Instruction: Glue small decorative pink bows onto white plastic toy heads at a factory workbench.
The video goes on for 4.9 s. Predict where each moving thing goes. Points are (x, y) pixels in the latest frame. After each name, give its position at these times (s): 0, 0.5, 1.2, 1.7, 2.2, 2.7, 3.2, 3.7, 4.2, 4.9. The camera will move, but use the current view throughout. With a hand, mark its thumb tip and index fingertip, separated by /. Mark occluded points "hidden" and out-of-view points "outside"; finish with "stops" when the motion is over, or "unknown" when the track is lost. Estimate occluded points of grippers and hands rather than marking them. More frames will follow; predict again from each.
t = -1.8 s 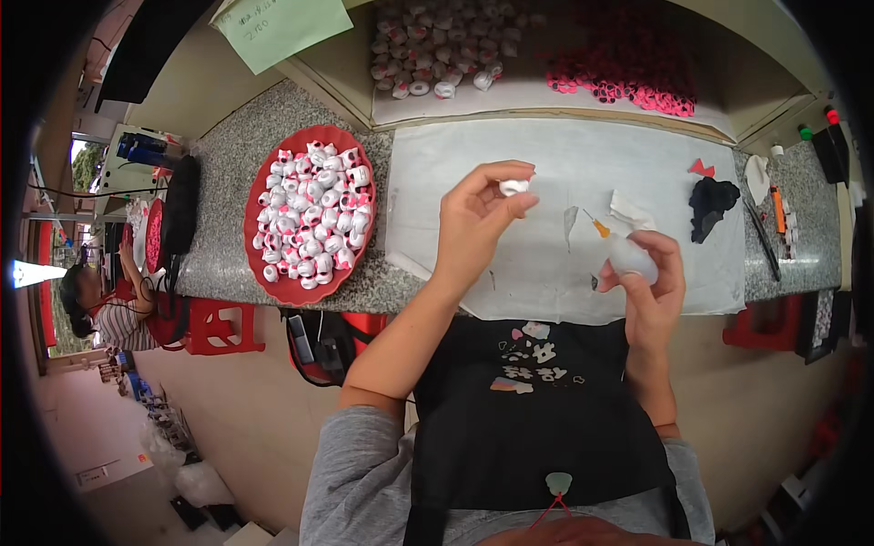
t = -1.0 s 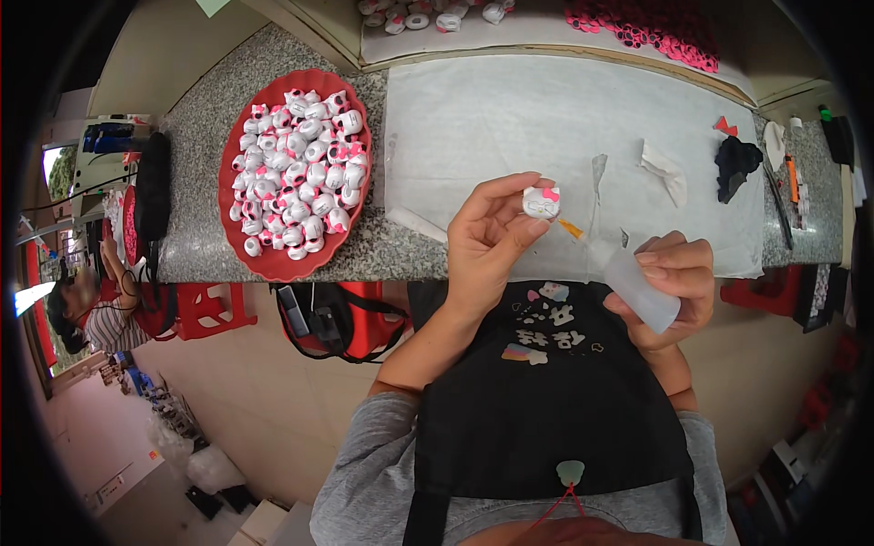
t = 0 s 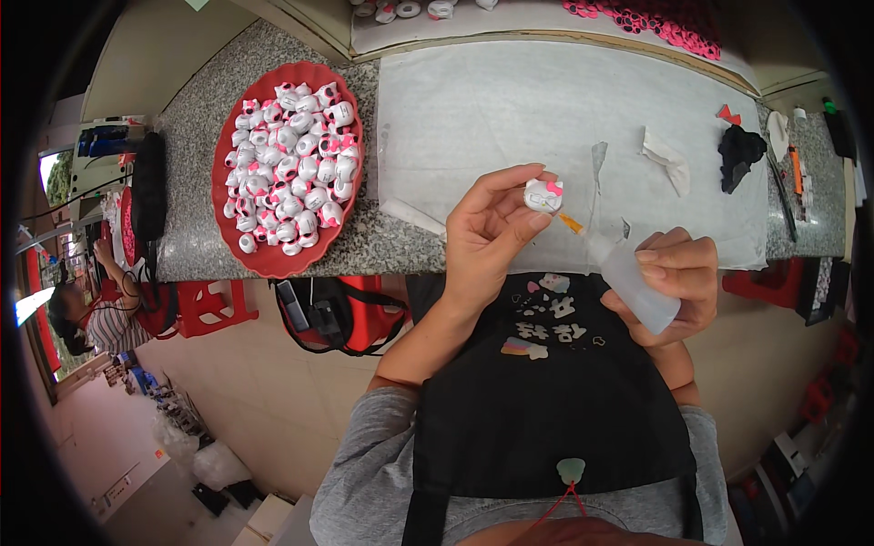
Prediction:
translucent glue bottle with orange nozzle: (635, 284) (635, 281) (669, 183) (609, 16) (638, 165) (620, 202) (607, 224) (611, 225) (687, 170) (627, 190)
white toy cat head: (544, 194) (545, 198) (498, 168) (512, 155) (514, 164) (550, 192) (556, 217) (561, 223) (539, 193) (539, 201)
tiny pink toy sunglasses: hidden hidden hidden hidden (571, 177) (556, 208) (565, 232) (564, 237) (544, 204) (547, 213)
crumpled white tissue: (666, 158) (666, 158) hidden hidden hidden hidden hidden hidden (658, 142) (578, 181)
left hand: (546, 219)/(531, 165) (549, 224)/(539, 172) (507, 190)/(490, 142) (504, 185)/(489, 136) (511, 192)/(496, 142) (541, 216)/(544, 176) (547, 237)/(553, 202) (549, 243)/(554, 207) (531, 210)/(533, 177) (529, 211)/(528, 181)
right hand: (597, 298)/(649, 275) (597, 293)/(648, 269) (650, 194)/(683, 165) (605, 18)/(609, 6) (589, 178)/(599, 170) (577, 213)/(583, 205) (563, 236)/(570, 199) (566, 245)/(567, 209) (669, 164)/(674, 151) (578, 207)/(585, 185)

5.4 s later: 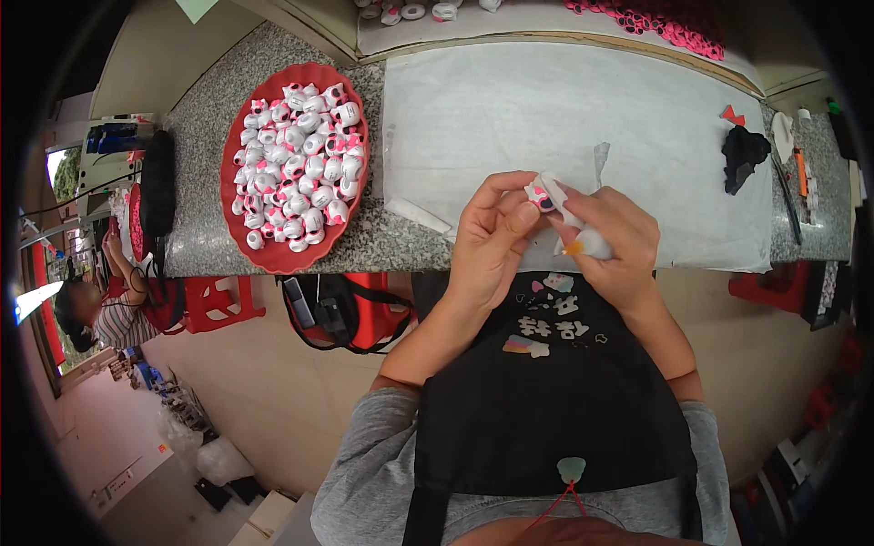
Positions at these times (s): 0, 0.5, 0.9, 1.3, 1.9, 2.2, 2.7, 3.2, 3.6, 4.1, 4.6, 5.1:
translucent glue bottle with orange nozzle: (591, 244) (670, 239) (640, 247) (631, 237) (689, 201) (663, 207) (689, 194) (688, 201) (664, 261) (647, 274) (645, 271) (640, 275)
white toy cat head: (544, 195) (541, 188) (549, 194) (530, 182) (348, 113) stops
white toy cat head: hidden hidden hidden hidden hidden hidden (541, 150) (532, 177) (529, 177) (538, 187) stops
tiny pink toy sunglasses: (544, 205) (538, 195) (551, 204) (531, 190) hidden hidden hidden hidden hidden hidden hidden hidden
crumpled white tissue: (561, 205) (635, 221) (593, 219) (581, 227) (655, 151) stops
left hand: (528, 205)/(532, 173) (525, 200)/(532, 166) (536, 209)/(538, 173) (522, 200)/(516, 166) (364, 123)/(335, 91) (489, 8)/outside (545, 159)/(542, 133) (526, 185)/(538, 155) (524, 195)/(524, 155) (540, 211)/(520, 162) (536, 210)/(519, 161) (545, 214)/(528, 165)
right hand: (564, 213)/(570, 195) (628, 214)/(645, 207) (603, 226)/(610, 206) (586, 233)/(593, 218) (656, 190)/(665, 188) (649, 220)/(666, 183) (693, 213)/(699, 167) (691, 213)/(701, 179) (623, 285)/(683, 244) (600, 300)/(667, 262) (607, 292)/(664, 260) (592, 295)/(660, 264)

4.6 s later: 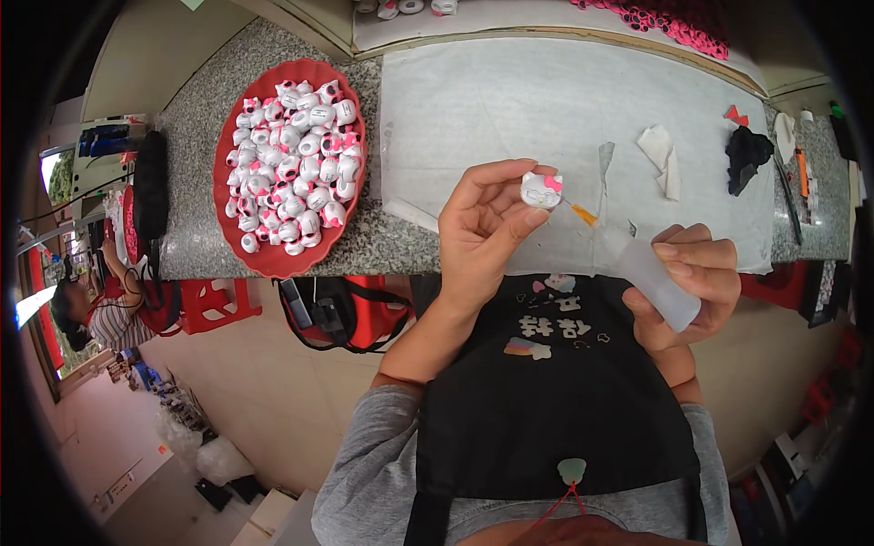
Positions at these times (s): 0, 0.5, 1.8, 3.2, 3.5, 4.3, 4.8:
translucent glue bottle with orange nozzle: (654, 280) (648, 284) (593, 2) (615, 164) (629, 173) (633, 212) (617, 224)
white toy cat head: (542, 190) (548, 193) (485, 171) (547, 169) (561, 200) (560, 202) (551, 209)
tiny pink toy sunglasses: hidden hidden hidden (554, 150) (566, 174) (564, 214) (558, 224)
left hand: (541, 214)/(524, 163) (550, 218)/(533, 167) (491, 195)/(469, 151) (550, 194)/(534, 147) (562, 225)/(547, 177) (552, 223)/(550, 185) (547, 230)/(546, 192)
right hand: (615, 300)/(674, 269) (599, 302)/(670, 274) (582, 7)/(602, 5) (577, 170)/(582, 163) (586, 180)/(588, 173) (586, 216)/(595, 211) (569, 244)/(576, 180)

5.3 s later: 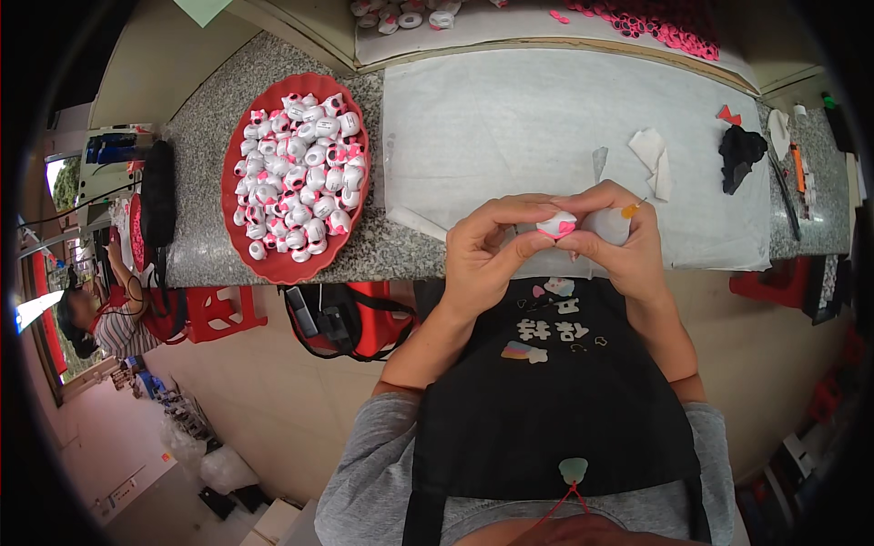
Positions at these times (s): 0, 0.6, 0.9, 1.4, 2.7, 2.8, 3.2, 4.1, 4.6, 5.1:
translucent glue bottle with orange nozzle: (609, 225) (605, 220) (616, 235) (622, 192) (653, 269) (647, 270) (645, 270) (635, 274) (634, 93) (590, 47)
white toy cat head: hidden hidden hidden hidden (535, 188) (533, 188) (532, 191) (539, 195) (486, 169) (474, 173)
tiny pink toy sunglasses: (559, 16) (559, 16) (559, 16) (559, 16) (559, 16) (559, 16) (559, 16) (559, 16) (559, 16) (574, 32)
left hand: (544, 240)/(547, 212) (545, 234)/(541, 197) (553, 258)/(549, 226) (360, 150)/(338, 123) (534, 209)/(516, 161) (534, 211)/(516, 163) (533, 213)/(515, 166) (544, 221)/(531, 177) (493, 192)/(473, 150) (479, 195)/(457, 153)
right hand: (563, 241)/(564, 208) (564, 234)/(559, 200) (568, 246)/(567, 220) (594, 213)/(595, 144) (609, 290)/(673, 250) (600, 294)/(664, 254) (600, 292)/(657, 258) (599, 293)/(652, 258) (624, 105)/(630, 80) (596, 50)/(586, 33)

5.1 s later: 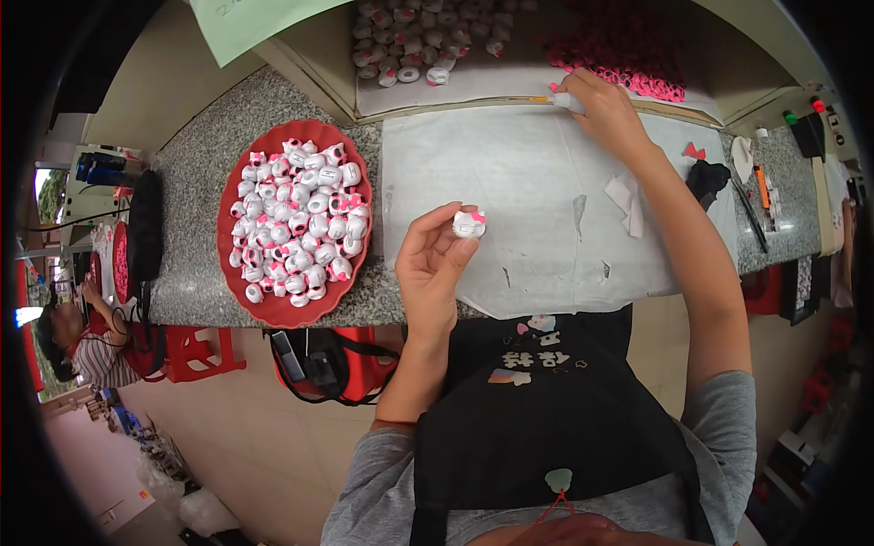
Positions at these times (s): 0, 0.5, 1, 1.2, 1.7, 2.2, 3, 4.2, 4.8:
translucent glue bottle with orange nozzle: (568, 101) (594, 232) (592, 256) (590, 261) (604, 266) (608, 291) (398, 187) (606, 183) (611, 201)
white toy cat head: (470, 224) (522, 229) (541, 250) (551, 265) (559, 265) (568, 309) hidden hidden hidden
tiny pink toy sunglasses: (554, 87) (536, 247) (551, 261) (559, 276) (566, 279) (578, 326) hidden hidden hidden
left hand: (475, 243)/(455, 206) (520, 247)/(514, 213) (537, 270)/(536, 235) (542, 284)/(546, 254) (551, 285)/(553, 249) (560, 325)/(560, 295) (273, 293)/(255, 269) unknown
right hand: (573, 103)/(565, 88) (554, 246)/(558, 240) (554, 267)/(559, 235) (555, 283)/(551, 250) (568, 285)/(559, 250) (574, 318)/(563, 290) (378, 205)/(377, 167) (574, 191)/(555, 153) (587, 210)/(567, 183)

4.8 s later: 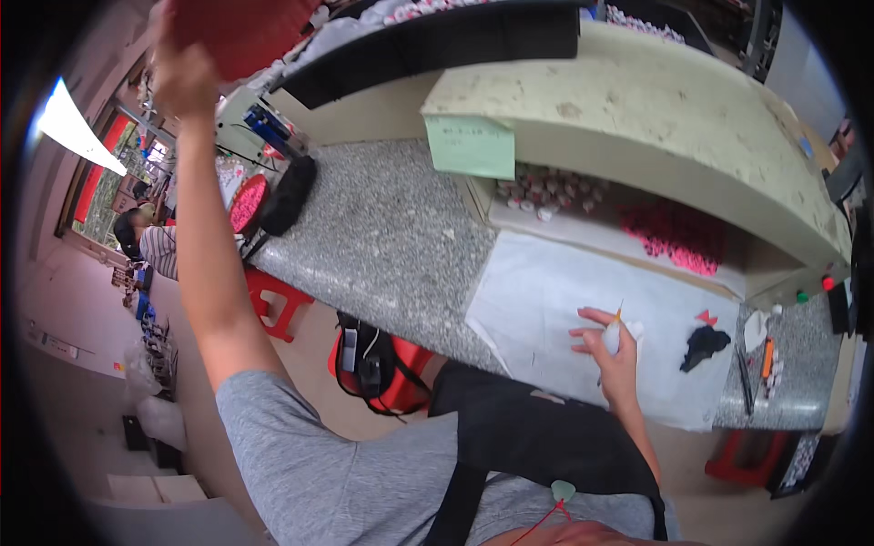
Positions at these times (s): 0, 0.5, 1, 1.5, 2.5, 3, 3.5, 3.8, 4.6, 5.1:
translucent glue bottle with orange nozzle: (612, 336) (603, 359) (662, 363) (656, 321) hidden hidden (636, 221) (644, 237) (668, 288) (661, 323)
red scalloped plastic plate: (239, 27) (403, 273) (425, 266) stops
heap of white toy cat heads: (550, 191) (550, 191) (538, 171) (551, 190) (575, 207) (571, 214) (583, 228) (586, 229) (583, 223) (583, 223)
left hand: (195, 40)/(176, 10) (343, 280)/(339, 264) (625, 162)/(626, 144) (618, 170)/(613, 161) (606, 247)/(602, 220) (561, 211)/(548, 186) (597, 180)/(596, 166) (600, 178)/(592, 164) (570, 261)/(574, 232) (590, 243)/(596, 230)
right hand: (593, 335)/(591, 316) (586, 360)/(585, 341) (648, 357)/(651, 346) (643, 315)/(643, 302) (632, 193)/(634, 179) (605, 220)/(603, 198) (623, 229)/(626, 211) (622, 193)/(628, 176) (654, 288)/(667, 273) (652, 331)/(657, 308)

